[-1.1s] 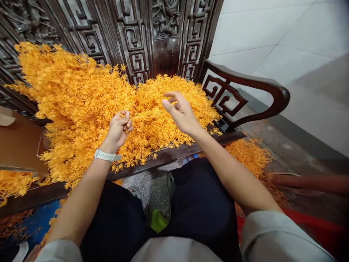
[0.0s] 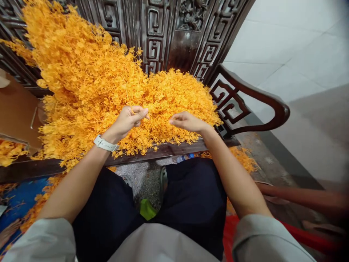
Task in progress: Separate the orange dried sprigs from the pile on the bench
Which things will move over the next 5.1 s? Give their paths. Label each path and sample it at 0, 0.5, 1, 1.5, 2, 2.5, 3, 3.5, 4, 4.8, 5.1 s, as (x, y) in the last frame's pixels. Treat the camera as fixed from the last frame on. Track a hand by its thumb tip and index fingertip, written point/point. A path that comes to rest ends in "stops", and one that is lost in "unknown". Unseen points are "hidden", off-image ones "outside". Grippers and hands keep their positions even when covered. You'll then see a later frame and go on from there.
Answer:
orange dried sprig: (154, 114) (155, 112) (160, 115) (140, 111) (145, 113) (155, 114) (150, 117) (139, 109) (149, 114) (154, 116) (157, 120)
left hand: (152, 112)/(147, 121) (154, 116)/(150, 125) (160, 121)/(151, 129) (139, 99)/(143, 101) (137, 94)/(141, 96) (158, 116)/(154, 117) (150, 115)/(148, 113) (138, 99)/(136, 102) (151, 101)/(147, 106) (169, 121)/(156, 122) (170, 126)/(163, 132)
right hand: (169, 126)/(175, 126) (172, 96)/(167, 106) (195, 87)/(192, 95) (195, 85)/(179, 94) (155, 122)/(156, 125) (158, 111)/(157, 114) (146, 137)/(147, 143) (179, 92)/(178, 97) (154, 108)/(155, 113) (157, 106)/(161, 113) (157, 111)/(164, 120)

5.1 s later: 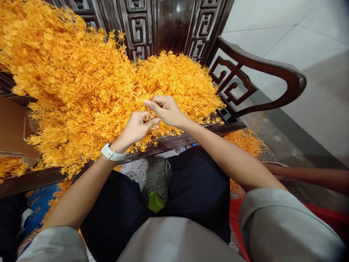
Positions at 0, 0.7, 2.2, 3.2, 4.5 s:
orange dried sprig: (148, 114) (131, 116) (115, 105) hidden hidden
left hand: (164, 119)/(157, 126) (149, 125)/(142, 128) (127, 99)/(126, 101) (158, 133)/(159, 127) (138, 105)/(128, 96)
right hand: (145, 104)/(157, 113) (151, 82)/(163, 111) (163, 80)/(167, 81) (257, 160)/(253, 161) (169, 72)/(167, 74)

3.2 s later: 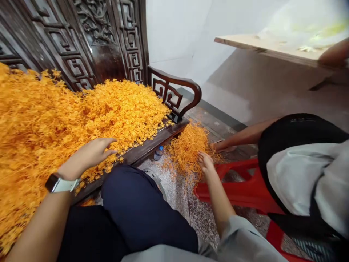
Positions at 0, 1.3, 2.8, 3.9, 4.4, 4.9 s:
orange dried branching sprig: hidden hidden hidden (103, 137) (132, 118) (295, 67)
left hand: (117, 151)/(118, 146) (93, 131)/(80, 126) (99, 133)/(101, 128) (76, 132)/(74, 138) (64, 130)/(74, 134) (61, 129)/(70, 132)
right hand: (201, 147)/(200, 148) (113, 100)/(114, 101) (138, 136)/(142, 134) (95, 128)/(119, 131) (133, 108)/(155, 108) outside

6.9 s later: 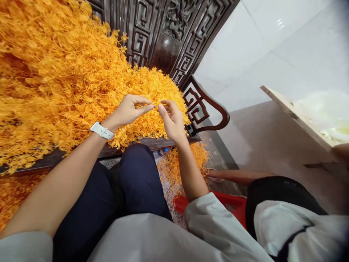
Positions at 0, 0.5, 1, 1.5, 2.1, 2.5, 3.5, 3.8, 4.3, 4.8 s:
orange dried branching sprig: (148, 111) (143, 121) (141, 114) (149, 124) (136, 118) (143, 123) (142, 124) (153, 131) (163, 128) (137, 108)
left hand: (155, 108)/(154, 109) (147, 114)/(148, 119) (154, 103)/(155, 104) (166, 117)/(171, 96) (146, 100)/(140, 103) (159, 100)/(154, 103) (154, 101)/(155, 101) (169, 107)/(167, 108) (168, 119)/(161, 123) (136, 88)/(134, 97)
right hand: (161, 108)/(160, 104) (201, 134)/(180, 142) (182, 115)/(173, 111) (158, 120)/(159, 112) (172, 220)/(179, 208) (182, 107)/(171, 103) (196, 105)/(188, 104) (157, 129)/(160, 120) (172, 123)/(171, 125) (221, 209)/(217, 212)

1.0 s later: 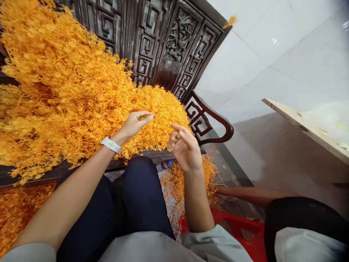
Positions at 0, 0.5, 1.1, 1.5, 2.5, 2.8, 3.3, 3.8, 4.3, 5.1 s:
orange dried branching sprig: (143, 127) (150, 136) (138, 131) (144, 135) (144, 136) (154, 143) (163, 139) (139, 121) (144, 153) (141, 141)
left hand: (155, 116)/(156, 117) (165, 130)/(170, 110) (148, 113)/(142, 116) (159, 114)/(154, 116) (155, 114)/(155, 115) (169, 120)/(167, 121) (168, 131)/(161, 135) (138, 103)/(137, 111) (160, 114)/(153, 121) (151, 107)/(148, 117)
right hand: (180, 128)/(172, 124) (159, 132)/(160, 124) (171, 239)/(179, 225) (180, 121)/(170, 116) (193, 119)/(185, 117) (157, 141)/(161, 132) (172, 135)/(171, 136) (216, 227)/(215, 231) (164, 126)/(166, 123) (174, 130)/(176, 117)

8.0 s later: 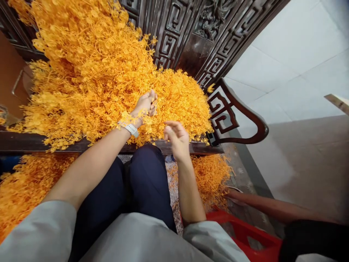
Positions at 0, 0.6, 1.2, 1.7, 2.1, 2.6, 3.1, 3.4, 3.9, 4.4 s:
orange dried branching sprig: (136, 120) (144, 104) (141, 124) (133, 114) (146, 132) (136, 123) (151, 136) (152, 111) (151, 133) (154, 111)
left hand: (155, 84)/(155, 96) (148, 77)/(148, 91) (160, 91)/(159, 102) (150, 86)/(150, 96) (160, 97)/(161, 106) (155, 88)/(153, 100) (157, 94)/(157, 103) (156, 97)/(156, 102) (161, 96)/(160, 102) (159, 92)/(158, 98)
right hand: (168, 123)/(168, 119) (148, 194)/(150, 194) (152, 132)/(151, 133) (195, 135)/(186, 135) (156, 145)/(153, 152) (224, 136)/(204, 137) (161, 145)/(150, 144) (169, 233)/(164, 232) (144, 145)/(150, 138) (190, 219)/(179, 219)

